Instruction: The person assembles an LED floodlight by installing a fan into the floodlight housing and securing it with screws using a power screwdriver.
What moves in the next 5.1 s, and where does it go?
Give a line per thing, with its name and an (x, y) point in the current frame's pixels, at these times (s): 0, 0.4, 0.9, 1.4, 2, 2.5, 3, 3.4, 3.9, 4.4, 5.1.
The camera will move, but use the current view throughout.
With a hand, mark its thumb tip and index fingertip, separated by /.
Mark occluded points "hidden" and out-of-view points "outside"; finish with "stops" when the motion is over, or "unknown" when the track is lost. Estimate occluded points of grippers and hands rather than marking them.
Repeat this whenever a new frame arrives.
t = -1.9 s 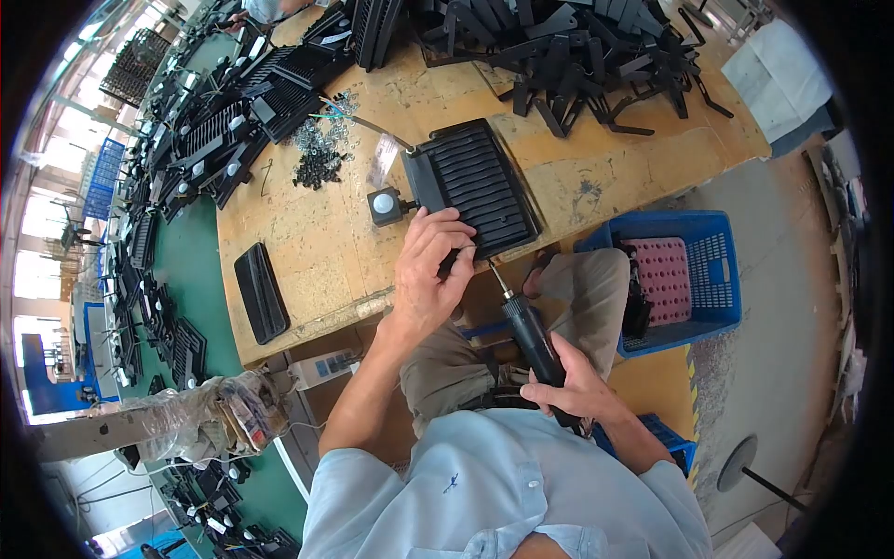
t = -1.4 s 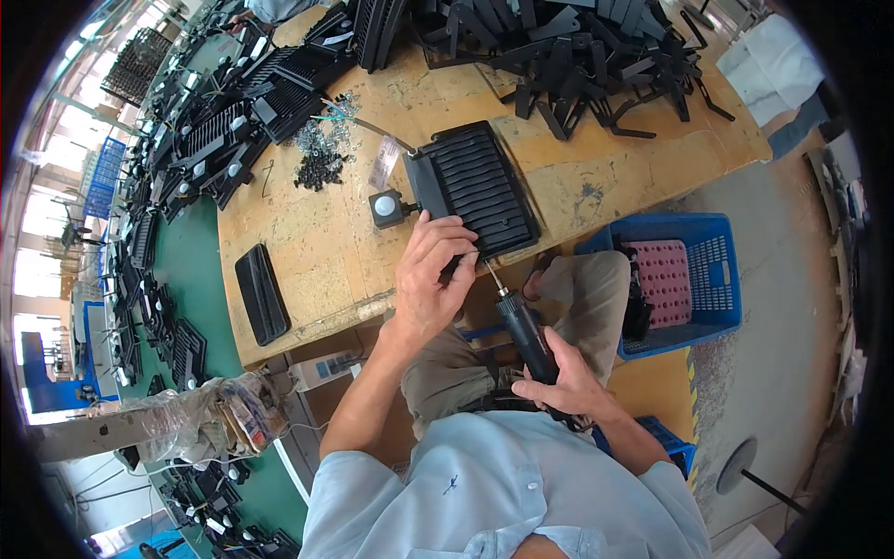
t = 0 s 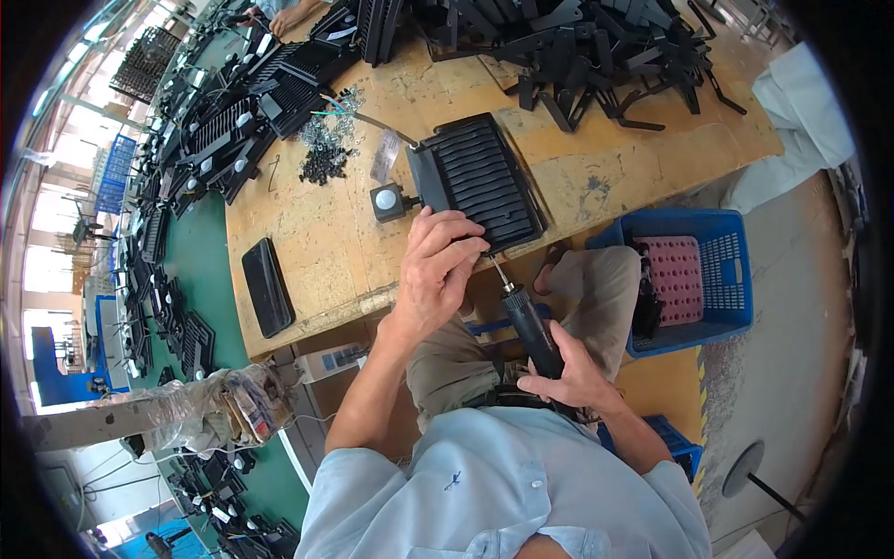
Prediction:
black power screwdriver: (534, 335) (532, 335) (527, 335) (517, 350) (516, 349) (568, 358) (490, 381) (488, 387) (486, 384) (552, 327) (555, 298)
black LED floodlight with sensor: (476, 186) (474, 187) (473, 186) (471, 187) (467, 188) (440, 282) (288, 538) outside stops
black LED floodlight with sensor: hidden hidden hidden hidden hidden hidden hidden hidden (172, 195) (172, 195) (165, 176)
left hand: (474, 253)/(482, 246) (469, 254)/(475, 236) (456, 263)/(468, 235) (452, 265)/(467, 243) (449, 271)/(464, 245) (445, 332)/(434, 328) outside outside outside (220, 292)/(215, 285) (189, 160)/(188, 168)
right hand: (519, 385)/(526, 341) (516, 383)/(522, 341) (511, 382)/(516, 343) (496, 391)/(498, 344) (490, 388)/(496, 345) (562, 399)/(565, 360) (492, 409)/(483, 380) (486, 405)/(481, 388) (478, 405)/(482, 384) (545, 351)/(549, 329) (548, 323)/(558, 311)

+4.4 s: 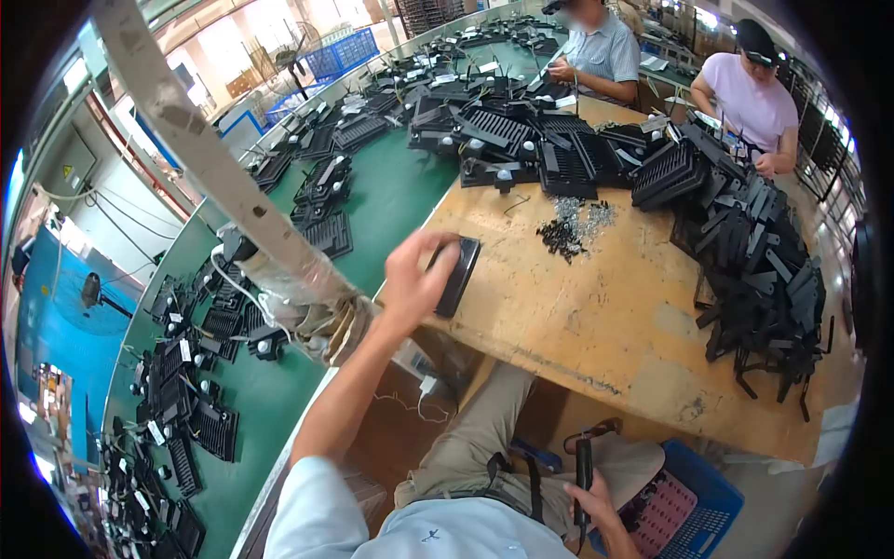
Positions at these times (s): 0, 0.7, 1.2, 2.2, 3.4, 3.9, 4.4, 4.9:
black power screwdriver: (583, 475) (596, 458) (594, 476) (604, 496) (609, 500) stops
black LED floodlight with sensor: (434, 126) (436, 113) (471, 117) (637, 349) (625, 328) stops
black U-shaped metal bracket: hidden hidden hidden hidden hidden hidden (775, 332) (668, 233)
left hand: (451, 249)/(450, 240) (462, 124)/(453, 127) (477, 81)/(478, 84) (639, 402)/(641, 394) (719, 321)/(724, 310) (702, 358)/(705, 352) (791, 301)/(780, 295) (658, 244)/(659, 253)
right hand: (565, 487)/(578, 475) (579, 471)/(588, 469) (580, 479)/(588, 476) (592, 496)/(600, 496) (598, 497)/(604, 498) stops

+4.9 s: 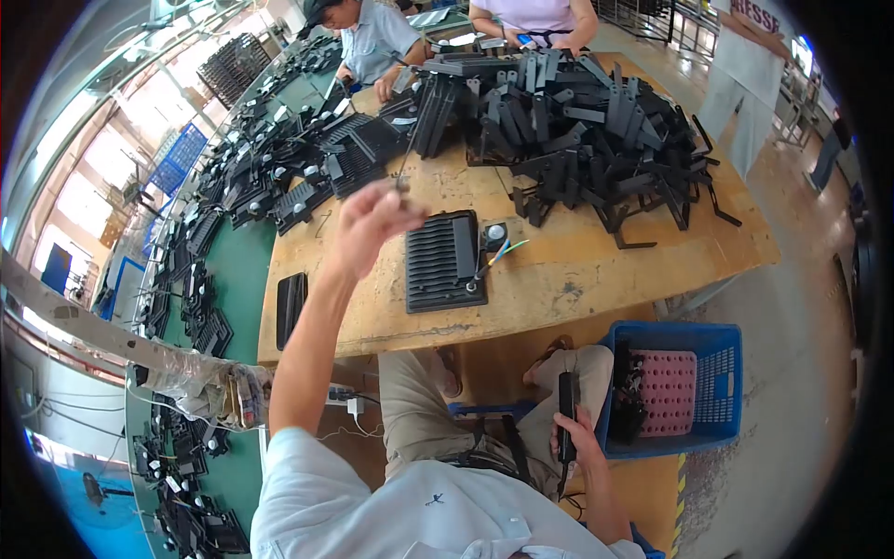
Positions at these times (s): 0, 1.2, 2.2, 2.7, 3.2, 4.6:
black power screwdriver: (567, 412) (559, 409) (520, 423) (514, 424) (485, 424) (478, 418)
black U-shaped metal bracket: (405, 170) (425, 250) (410, 275) stops
left hand: (392, 188)/(406, 192) (435, 239)/(436, 207) (354, 250)/(355, 240) (360, 243)/(365, 235) (400, 321)/(408, 314) (430, 344)/(441, 345)
right hand: (556, 417)/(562, 415) (547, 414)/(554, 413) (505, 446)/(517, 426) (496, 449)/(508, 432) (470, 468)/(475, 421) (453, 458)/(472, 411)

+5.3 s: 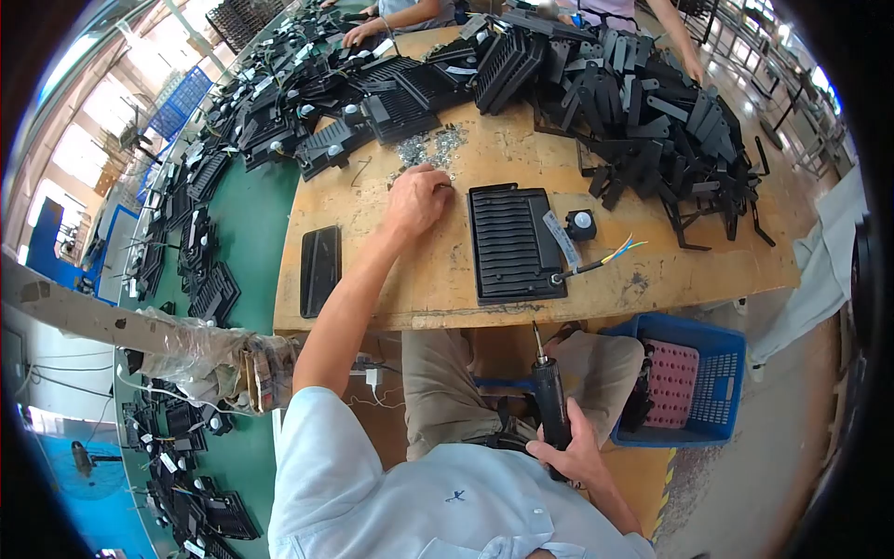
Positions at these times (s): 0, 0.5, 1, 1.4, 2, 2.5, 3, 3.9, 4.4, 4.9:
black power screwdriver: (552, 408) (554, 410) (548, 406) (551, 405) (553, 396) (551, 386) (545, 381) (542, 372) (540, 375) (537, 383)
black U-shaped metal bracket: (472, 243) (472, 243) (472, 243) (472, 243) (476, 213) (470, 214) (467, 213) (456, 221) (458, 231) (471, 233)
left hand: (444, 190)/(446, 182) (443, 181)/(442, 173) (435, 181)/(439, 172) (444, 182)/(447, 180) (513, 232)/(512, 228) (528, 264)/(528, 256) (524, 275)/(524, 268) (522, 283)/(529, 277) (516, 298)/(531, 284) (518, 302)/(529, 293)
right hand: (530, 445)/(547, 416) (530, 449)/(546, 416) (526, 443)/(541, 407) (528, 442)/(544, 411) (530, 430)/(543, 402) (528, 419)/(542, 390) (521, 416)/(533, 383) (517, 409)/(532, 376) (515, 409)/(529, 376) (513, 415)/(526, 383)

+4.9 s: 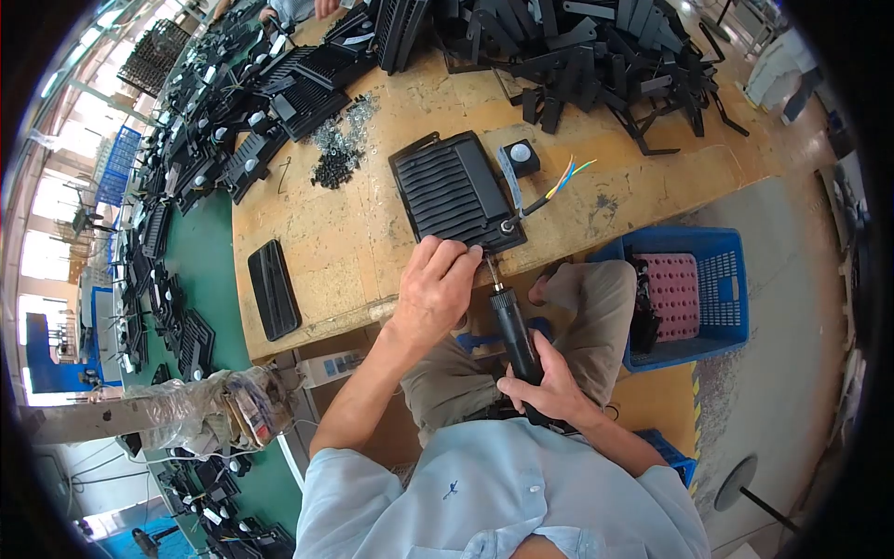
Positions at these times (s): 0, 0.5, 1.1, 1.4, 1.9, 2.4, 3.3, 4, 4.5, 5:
black power screwdriver: (518, 344) (524, 343) (522, 347) (526, 346) (550, 372) (560, 376) (558, 365) (553, 373) stops
black LED floodlight with sensor: (460, 196) (459, 195) (461, 196) (460, 197) (463, 196) (507, 230) (457, 226) (460, 219) stops
black U-shaped metal bracket: (405, 203) (403, 201) (403, 202) (403, 201) (407, 206) (478, 268) (505, 212) (511, 203) stops
left hand: (471, 264)/(478, 251) (460, 264)/(463, 243) (455, 262)/(459, 242) (456, 263)/(460, 243) (465, 266)/(467, 248) (486, 198)/(501, 164) (427, 235)/(406, 230) (332, 195)/(330, 183) (344, 179)/(346, 176) (332, 225)/(336, 214)
right hand: (500, 385)/(507, 347) (504, 380)/(512, 346) (499, 379)/(514, 355) (504, 379)/(505, 338) (526, 418)/(551, 360) (537, 408)/(555, 377) (542, 393)/(554, 371) (539, 409)/(549, 378) (537, 409)/(547, 379) (542, 418)/(551, 381)

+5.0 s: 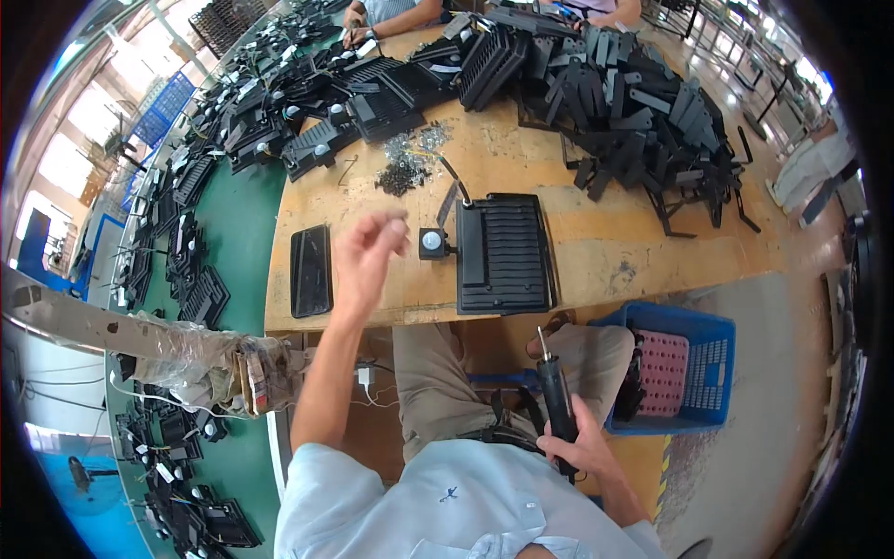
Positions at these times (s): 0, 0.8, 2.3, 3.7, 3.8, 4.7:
black power screwdriver: (557, 405) (531, 388) (535, 387) (538, 402) (536, 401) (560, 401)
black LED floodlight with sensor: (503, 254) (503, 254) (503, 254) (503, 254) (503, 254) (524, 261)
black U-shaped metal bracket: (550, 252) (550, 252) (550, 252) (550, 252) (550, 252) (568, 255)
left hand: (400, 226)/(405, 218) (484, 302)/(490, 302) (435, 179)/(435, 173) (417, 232)/(419, 234) (428, 240)/(430, 242) (527, 315)/(533, 309)
right hand: (538, 443)/(551, 412) (517, 433)/(524, 385) (511, 427)/(527, 394) (520, 438)/(528, 401) (518, 439)/(526, 401) (543, 437)/(552, 410)

